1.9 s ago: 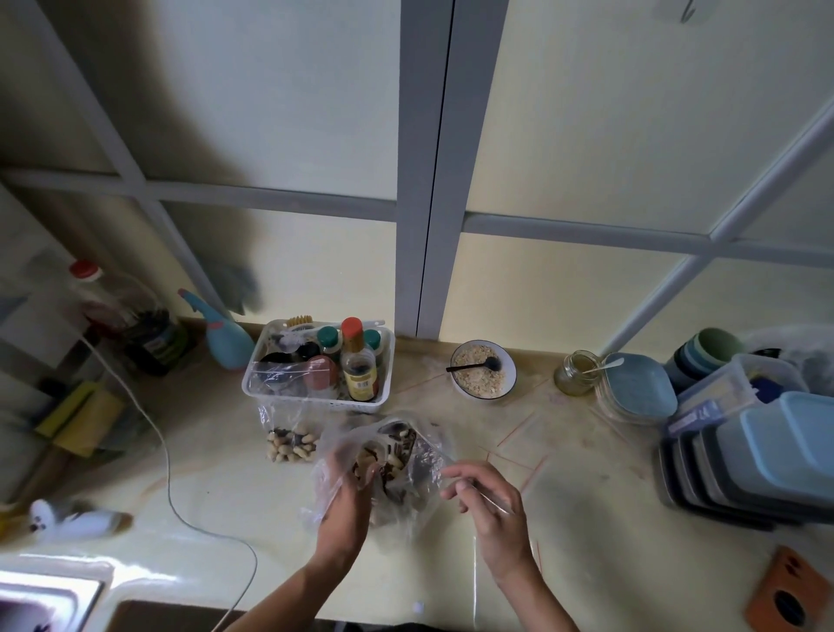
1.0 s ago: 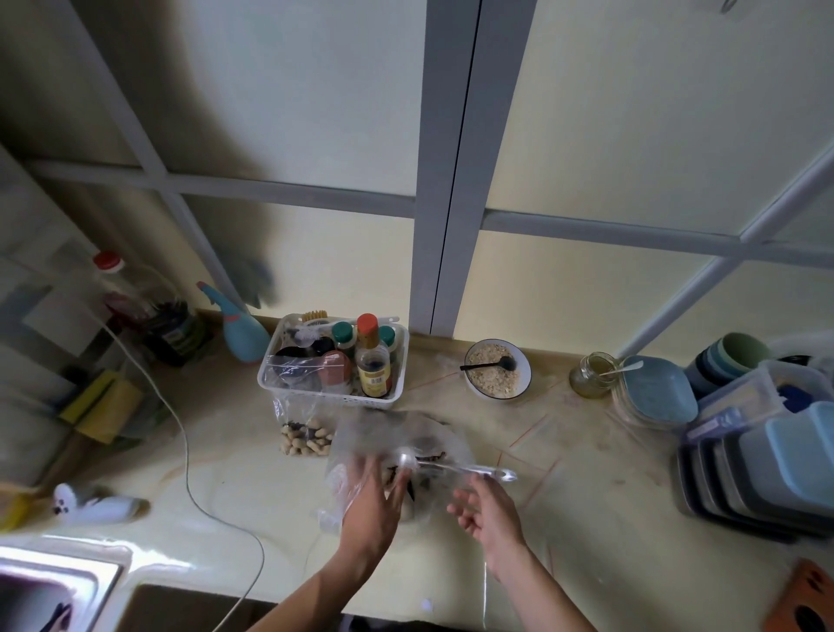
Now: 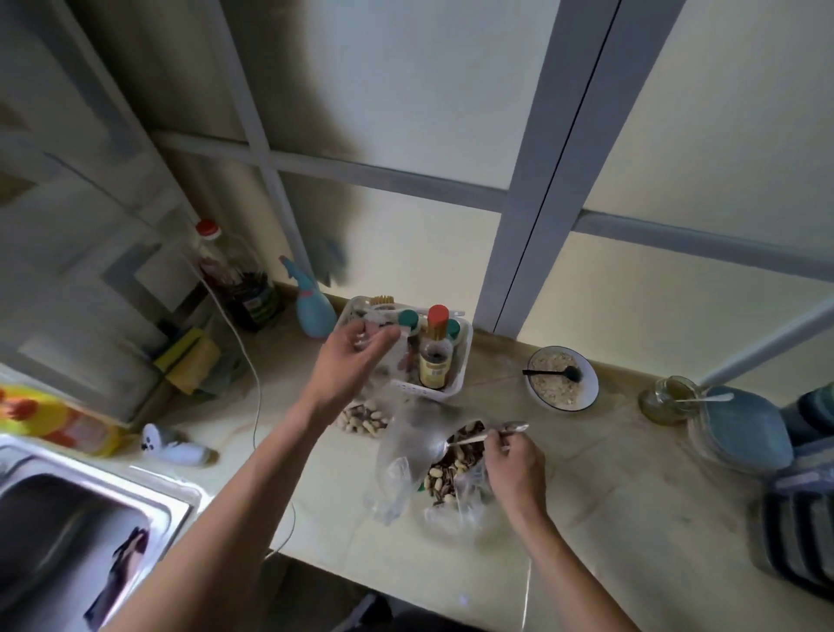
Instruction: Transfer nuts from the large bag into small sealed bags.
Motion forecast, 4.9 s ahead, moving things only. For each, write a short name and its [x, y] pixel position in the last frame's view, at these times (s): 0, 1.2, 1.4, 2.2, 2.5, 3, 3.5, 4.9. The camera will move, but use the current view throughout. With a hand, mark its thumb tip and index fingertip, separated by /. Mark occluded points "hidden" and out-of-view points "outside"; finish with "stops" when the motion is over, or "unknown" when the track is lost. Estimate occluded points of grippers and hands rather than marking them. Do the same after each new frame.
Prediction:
metal spoon: [480, 437] [453, 449] [488, 432] [483, 460] stops
small clear zip bag: [365, 397] [358, 404] [361, 420] stops
small clear zip bag: hidden [553, 557] [553, 557] [650, 542] [656, 543] [685, 595] [610, 546] [622, 585]
left hand: [400, 328]/[387, 347] [409, 392]/[404, 358] [448, 446]/[464, 439] [521, 547]/[535, 556] [528, 559]/[542, 567] [572, 531]/[568, 536] [546, 537]/[545, 535] [551, 539]/[527, 525]
right hand: [495, 432]/[489, 453] [463, 456]/[455, 468] [456, 480]/[451, 484] [615, 582]/[625, 572] [640, 543]/[641, 551] [641, 538]/[640, 553] [596, 521]/[593, 512] [610, 533]/[616, 535]

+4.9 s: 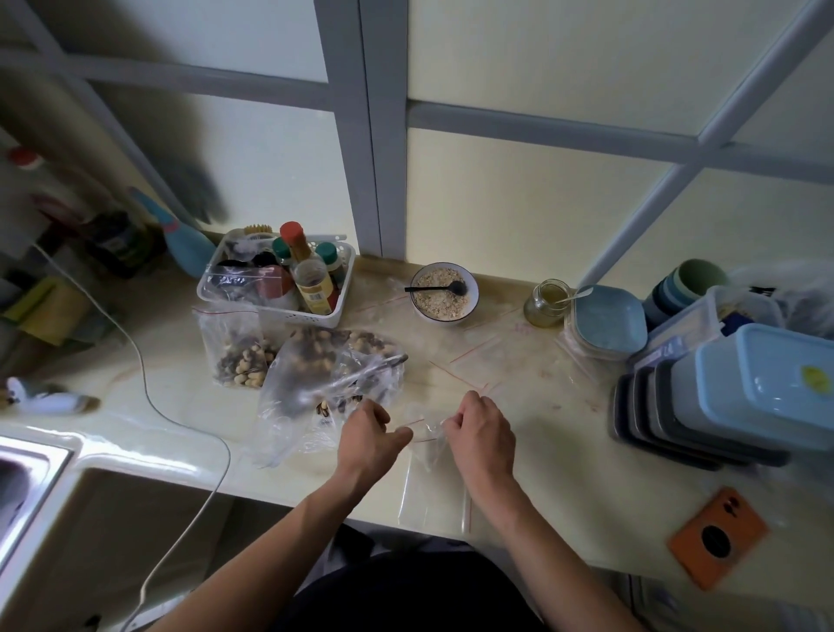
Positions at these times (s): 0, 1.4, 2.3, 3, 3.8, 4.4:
metal spoon: [358, 375] [358, 375] [348, 359] [370, 338] [364, 348] [359, 354]
large plastic bag of nuts: [328, 388] [328, 388] [320, 380] [330, 362] [320, 356] [330, 369]
small clear zip bag: [427, 450] [307, 431] [267, 389] [254, 322] [260, 314] [249, 284]
left hand: [405, 431]/[385, 422] [344, 451]/[339, 431] [303, 395]/[279, 381] [314, 339]/[263, 308] [319, 341]/[281, 291] [306, 298]/[271, 282]
right hand: [462, 420]/[466, 420] [407, 362]/[416, 356] [356, 339]/[351, 357] [378, 323]/[377, 335] [340, 356]/[343, 357] [354, 346]/[356, 355]

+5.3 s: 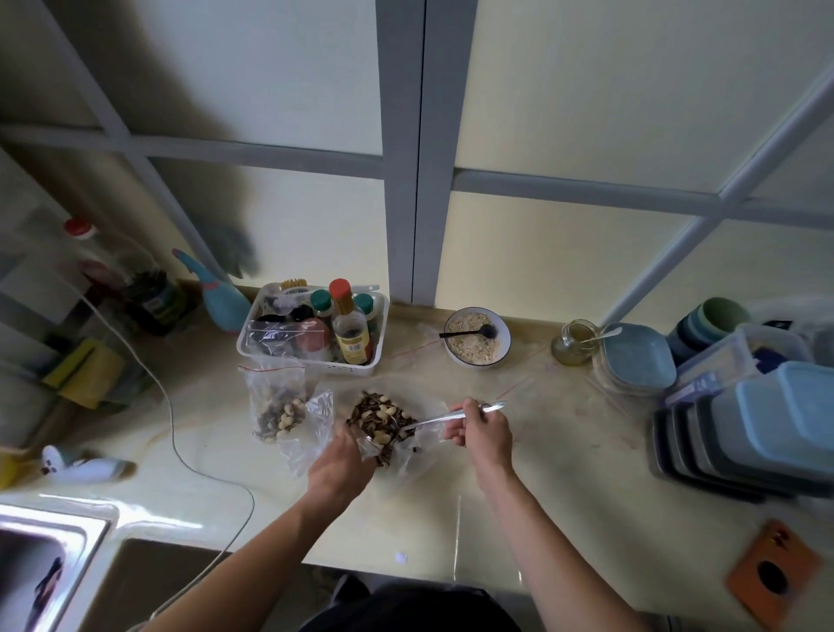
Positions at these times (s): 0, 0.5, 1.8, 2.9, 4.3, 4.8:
metal spoon: [443, 418] [421, 394] [425, 408] [442, 390] [442, 403] [437, 411]
large plastic bag of nuts: [371, 430] [383, 432] [372, 429] [390, 413] [381, 398] [396, 403]
small clear zip bag: [362, 446] [383, 420] [332, 396] [362, 398] [401, 388] [419, 402]
left hand: [376, 455]/[346, 419] [401, 430]/[384, 397] [348, 396]/[332, 385] [381, 397]/[374, 371] [420, 395]/[403, 353] [439, 418]/[428, 383]
right hand: [469, 407]/[451, 416] [438, 382]/[426, 389] [412, 398]/[423, 415] [444, 390]/[447, 395] [443, 400]/[431, 411] [431, 402]/[432, 415]

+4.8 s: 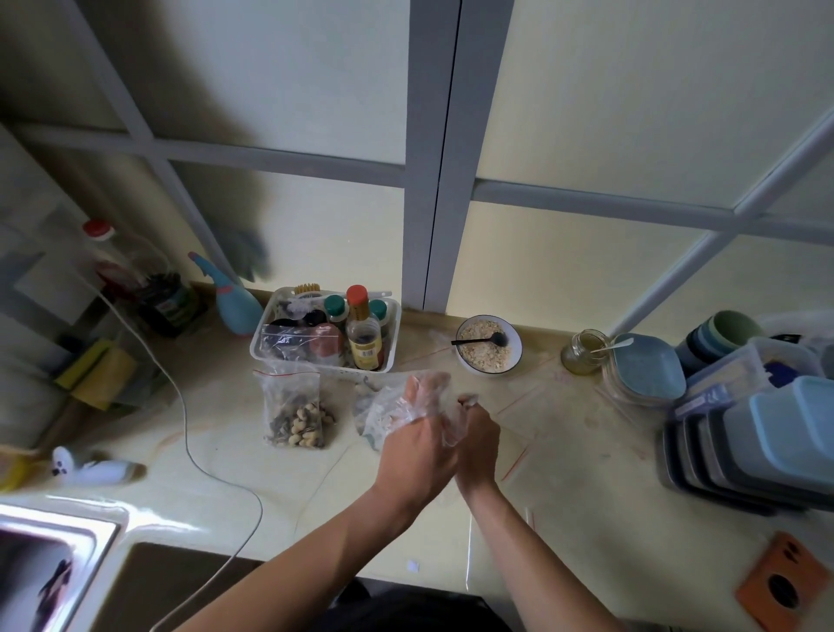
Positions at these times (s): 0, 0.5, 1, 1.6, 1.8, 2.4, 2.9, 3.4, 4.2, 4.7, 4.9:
metal spoon: [453, 419] [448, 426] [457, 427] [469, 422] [461, 426] [433, 440] [460, 403] [443, 425] [460, 422] [471, 420] [474, 420]
large plastic bag of nuts: [414, 410] [399, 440] [401, 454] [402, 468] [401, 466] [403, 466] [398, 457] [393, 447] [404, 425] [410, 410] [410, 409]
small clear zip bag: [440, 410] [380, 427] [390, 456] [400, 458] [399, 462] [396, 449] [370, 426] [342, 401] [376, 400] [426, 403] [434, 407]
left hand: [459, 426]/[450, 392] [392, 432]/[383, 434] [408, 466]/[386, 430] [399, 467]/[398, 438] [406, 466]/[398, 422] [411, 449]/[395, 418] unknown
right hand: [446, 410]/[449, 423] [464, 412]/[452, 426] [487, 413]/[470, 419] [505, 405]/[485, 415] [481, 411]/[463, 425] [439, 445]/[425, 442] [481, 401]/[469, 402] [454, 408]/[455, 414] [411, 423]/[416, 425] [459, 412]/[445, 437] [463, 415]/[453, 439]

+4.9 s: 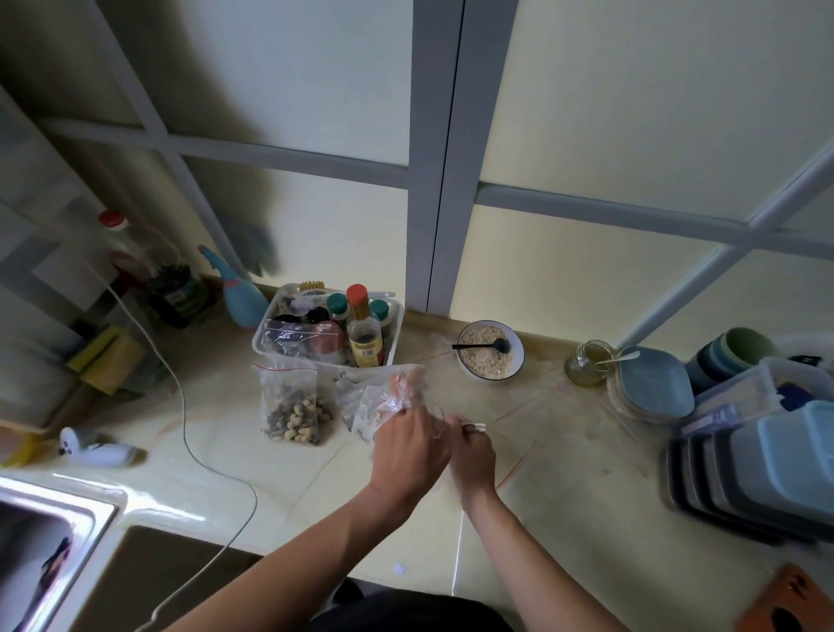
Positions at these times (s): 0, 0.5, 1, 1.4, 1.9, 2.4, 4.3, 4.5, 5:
metal spoon: [467, 426] [458, 432] [433, 435] [441, 416] [456, 414] [449, 421] [447, 411] [449, 431] [443, 459]
large plastic bag of nuts: [401, 410] [393, 418] [370, 427] [382, 446] [385, 448] [384, 445] hidden [386, 441] [377, 443]
small clear zip bag: [424, 410] [418, 414] [373, 425] [378, 455] [387, 458] [387, 458] hidden [390, 460] [389, 456]
left hand: [437, 419]/[427, 438] [432, 424]/[425, 407] [390, 418]/[368, 402] [397, 440]/[377, 440] [396, 462]/[372, 426] [400, 464]/[392, 442] unknown
right hand: [456, 420]/[444, 444] [444, 430]/[435, 443] [460, 430]/[443, 434] [473, 402]/[455, 411] [491, 397]/[471, 406] [479, 408]/[460, 417] [468, 423]/[458, 421] [475, 435]/[465, 434] [470, 466]/[457, 476]

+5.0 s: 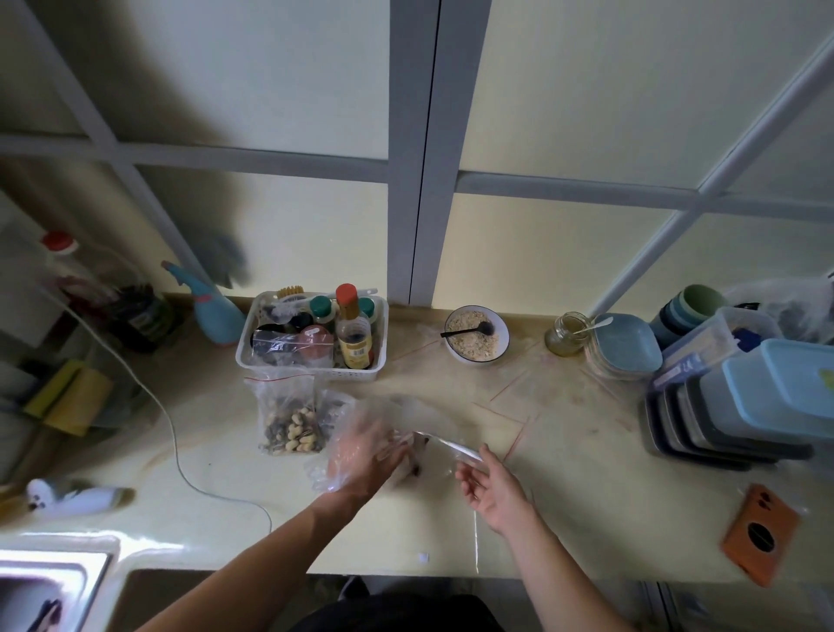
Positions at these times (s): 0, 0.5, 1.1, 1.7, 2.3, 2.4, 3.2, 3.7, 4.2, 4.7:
metal spoon: [450, 444] [460, 446] [469, 449] [478, 451] stops
small clear zip bag: [401, 450] [411, 454] [433, 487] [330, 484] [278, 459] [284, 457] [274, 447] stops
small clear zip bag: [502, 541] [502, 541] [502, 541] [502, 541] [502, 541] [502, 541] [502, 541] [500, 531] [499, 531] [480, 513]
left hand: [408, 447]/[394, 438] [424, 434]/[400, 448] [442, 439]/[420, 451] [302, 462]/[307, 472] [262, 437]/[248, 450] [276, 454]/[258, 457] [257, 451]/[234, 454] [332, 516]/[333, 513] [458, 541]/[461, 529] [482, 505]/[474, 505]
right hand: [477, 446]/[465, 459] [496, 443]/[494, 448] [432, 471]/[413, 467] [332, 447]/[329, 454] [352, 427]/[338, 435] [359, 428]/[344, 434] [507, 487]/[497, 480] [517, 498]/[521, 500] [523, 522]/[533, 508] [499, 504]/[487, 496]

